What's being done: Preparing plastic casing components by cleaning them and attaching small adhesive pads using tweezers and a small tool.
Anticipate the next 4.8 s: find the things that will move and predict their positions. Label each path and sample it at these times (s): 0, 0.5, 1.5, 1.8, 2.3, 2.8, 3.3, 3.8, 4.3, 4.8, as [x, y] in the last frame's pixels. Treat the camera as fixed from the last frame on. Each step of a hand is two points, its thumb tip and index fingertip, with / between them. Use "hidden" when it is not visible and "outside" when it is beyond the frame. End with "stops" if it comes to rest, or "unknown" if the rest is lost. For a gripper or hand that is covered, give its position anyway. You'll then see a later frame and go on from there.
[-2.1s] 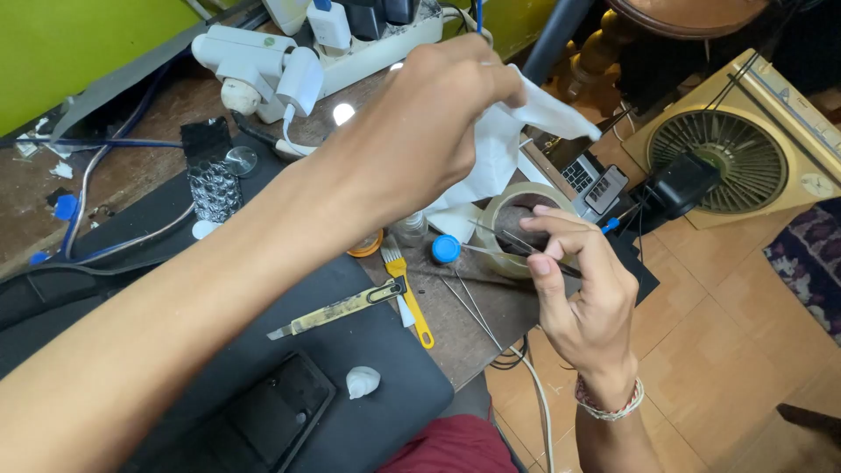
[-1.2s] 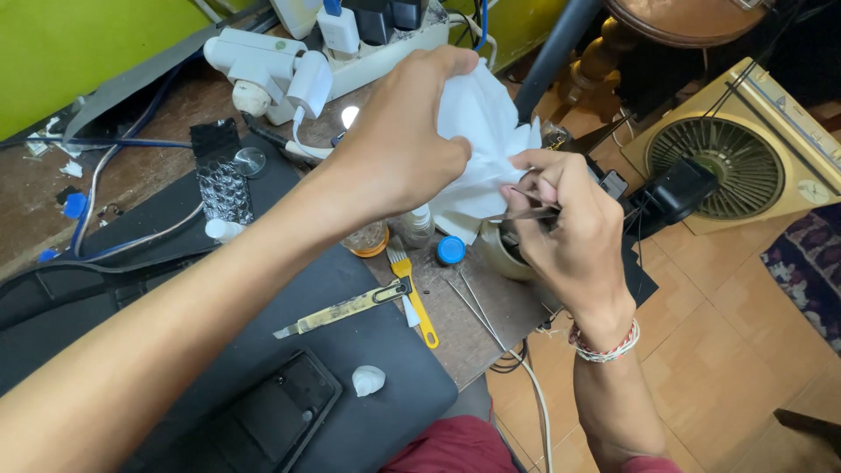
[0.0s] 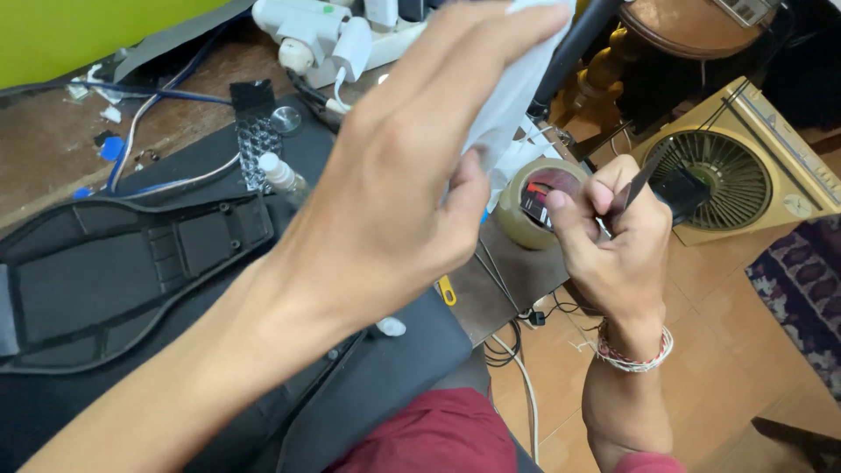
white tissue sheet: [515, 92] [382, 330] [332, 378] [315, 384] [402, 348] [496, 329] [562, 285] [539, 280] [523, 283] [512, 276]
dark metal tweezers: [633, 188] [522, 262] [432, 350] [404, 365] hidden hidden hidden [598, 307] [592, 299] [577, 288]
sheet of square adhesive pads: [536, 204] [536, 204] [536, 204] [536, 204] [548, 213] [598, 197] [593, 238] [554, 229] stops
roll of clear packing tape: [541, 204] [541, 204] [541, 204] [541, 204] [541, 204] [541, 204] [541, 204] [556, 200] [556, 201] [560, 226]
left hand: [432, 167]/[556, 19] [315, 419]/[380, 265] [361, 403]/[333, 382] [333, 413]/[308, 406] [441, 377]/[430, 384] [523, 375]/[524, 387] [589, 333]/[588, 340] [565, 320]/[560, 323] [549, 322]/[544, 327] [527, 313]/[523, 315]
right hand: [560, 190]/[604, 219] [536, 286]/[540, 305] [441, 379]/[459, 378] [437, 387]/[448, 366] [547, 245]/[552, 205] [659, 205]/[641, 192] [611, 239]/[605, 226] [544, 253]/[580, 190] [544, 250]/[583, 223] [555, 278]/[584, 247]

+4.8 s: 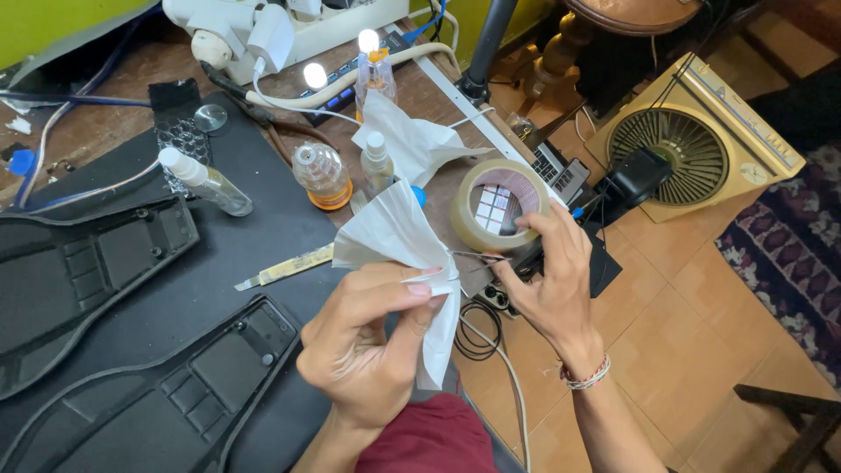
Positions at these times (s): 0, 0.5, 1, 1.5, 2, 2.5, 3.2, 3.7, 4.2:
white tissue sheet: [411, 252] [411, 234] [407, 224] [409, 227] [407, 231] [405, 229] [327, 270] outside outside
dark metal tweezers: [480, 259] [479, 246] [471, 234] [472, 236] [472, 240] [471, 239] [396, 269] outside hidden
left hand: [432, 290]/[424, 292] [440, 273]/[426, 275] [434, 263]/[422, 266] [434, 265]/[422, 268] [433, 268]/[421, 271] [430, 266]/[418, 270] [365, 316]/[348, 323] outside outside
right hand: [497, 259]/[521, 224] [493, 152]/[483, 159] [484, 156]/[489, 164] [478, 154]/[468, 158] [481, 156]/[474, 161] [484, 149]/[485, 156] [458, 160]/[463, 116] outside [48, 144]/[47, 156]

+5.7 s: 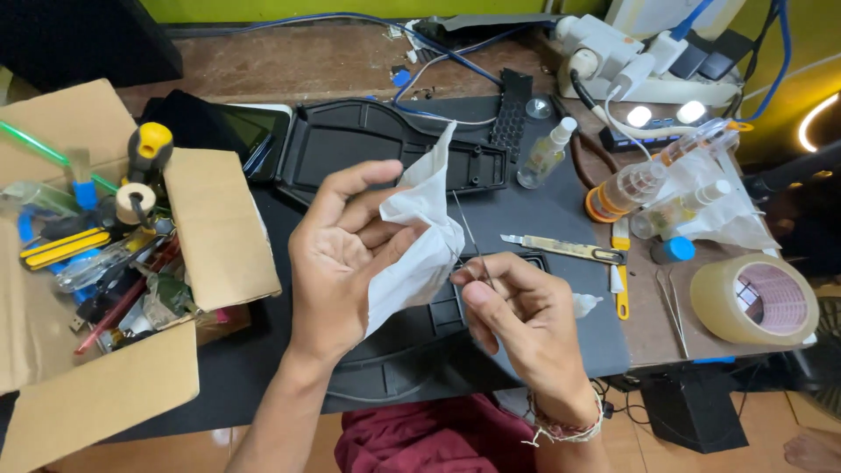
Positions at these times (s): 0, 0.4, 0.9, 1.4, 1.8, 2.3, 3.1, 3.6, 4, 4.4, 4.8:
white tissue sheet: [420, 236] [405, 245] [401, 244] [391, 240] [403, 251] [402, 264] [423, 267] [422, 249] [425, 231] [420, 250] [412, 249]
dark metal tweezers: [478, 256] [451, 269] [460, 270] [458, 263] [466, 268] [461, 283] [485, 299] [509, 301] [498, 296] [490, 293] [467, 288]
left hand: [422, 234]/[396, 172] [380, 238]/[394, 224] [398, 245]/[397, 225] [393, 251]/[388, 236] [392, 251]/[402, 257] [403, 263]/[403, 261] [420, 275]/[425, 271] [419, 261]/[415, 251] [412, 265]/[420, 233] [393, 256]/[409, 236] [413, 262]/[402, 247]
right hand: [472, 286]/[461, 284] [448, 284]/[448, 273] [456, 283]/[460, 269] [470, 273]/[453, 286] [475, 279]/[464, 284] [478, 296]/[471, 316] [505, 309]/[498, 334] [529, 323]/[519, 331] [496, 307]/[491, 313] [492, 308]/[489, 306] [482, 297]/[480, 277]

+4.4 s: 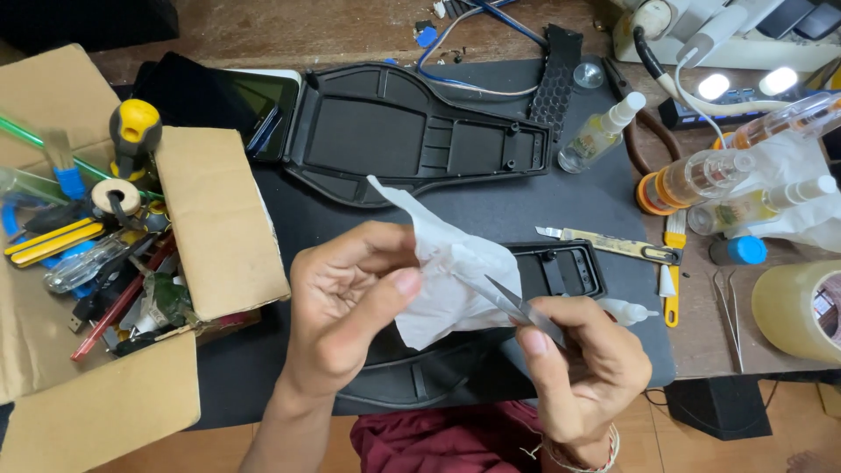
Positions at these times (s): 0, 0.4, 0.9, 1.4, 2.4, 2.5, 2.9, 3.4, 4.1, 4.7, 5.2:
white tissue sheet: [449, 269] [440, 265] [444, 257] [502, 264] [830, 243] [820, 249] [827, 258] [793, 262] stops
dark metal tweezers: [528, 313] [502, 307] [498, 326] [588, 320] outside outside outside [791, 322] [582, 334] [562, 346] [520, 392]
worn yellow utility knife: [610, 244] [610, 244] [610, 244] [610, 244] [610, 244] [610, 244] [610, 244] [610, 244] [610, 220] [669, 308] [598, 361]
left hand: [417, 276]/[436, 251] [441, 282]/[427, 262] [424, 259]/[387, 275] [490, 266]/[485, 260] [835, 260]/[814, 274] [813, 262]/[786, 273] [802, 272]/[779, 278] [808, 291]/[793, 317] [593, 292]/[596, 313] [569, 308]/[579, 321] [521, 362]/[551, 366]
right hand: [531, 332]/[526, 326] [520, 320]/[517, 294] [534, 340]/[524, 309] [599, 348]/[592, 318] outside outside outside [754, 358]/[743, 328] [641, 243]/[635, 218] [733, 360]/[665, 289] [639, 429]/[597, 361]

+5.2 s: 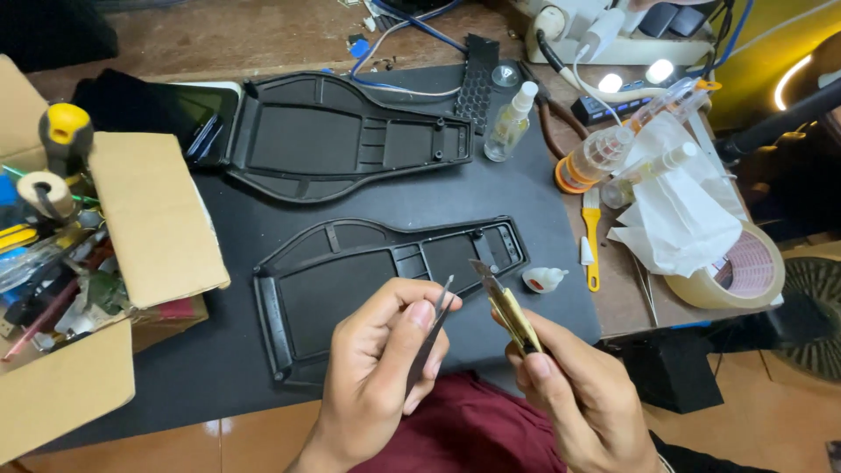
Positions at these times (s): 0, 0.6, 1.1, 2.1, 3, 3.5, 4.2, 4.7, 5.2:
dark metal tweezers: [428, 335] [399, 339] [402, 346] [392, 351] [391, 366] [390, 370] [401, 375] stops
worn yellow utility knife: [513, 315] [476, 337] [470, 343] [466, 352] [472, 359] [475, 361] [474, 355] [464, 350] [490, 340]
left hand: [425, 307]/[457, 313] [425, 334]/[421, 329] [427, 329]/[421, 333] [418, 344]/[419, 356] [427, 361]/[425, 376] [430, 353]/[419, 374] [406, 335]/[421, 344] [401, 336]/[416, 348] [399, 333]/[414, 348]
right hand: [536, 360]/[505, 310] [487, 352]/[465, 318] [466, 351]/[454, 284] [461, 363]/[446, 310] [466, 361]/[448, 312] [465, 364]/[440, 310] [472, 359]/[442, 309] [460, 348]/[442, 299] [477, 332]/[458, 283]

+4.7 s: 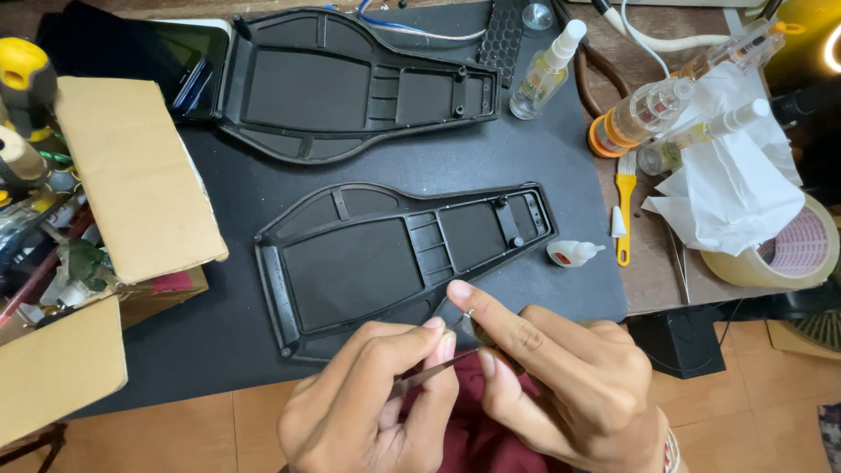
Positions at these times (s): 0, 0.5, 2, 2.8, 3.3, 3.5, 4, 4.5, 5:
dark metal tweezers: [423, 376] [421, 376] [404, 361] [413, 351] [430, 351] [430, 351] [438, 352] [439, 351] [435, 343]
worn yellow utility knife: [489, 339] [518, 329] [487, 343] [488, 351] [496, 357] [496, 357] [516, 337] [490, 360] [485, 350]
left hand: [423, 330]/[441, 347] [421, 326]/[439, 346] [437, 347]/[438, 372] [449, 352]/[447, 373] [452, 362]/[451, 381] [449, 364]/[456, 383] [453, 366]/[451, 388] [454, 362]/[455, 385] [450, 353]/[455, 381]
right hand: [489, 343]/[469, 286] [509, 324]/[488, 268] [502, 345]/[457, 302] [486, 359]/[464, 288] [500, 357]/[467, 306] [498, 361]/[462, 307] [522, 330]/[480, 290] [502, 350]/[460, 321] [502, 346]/[457, 309]

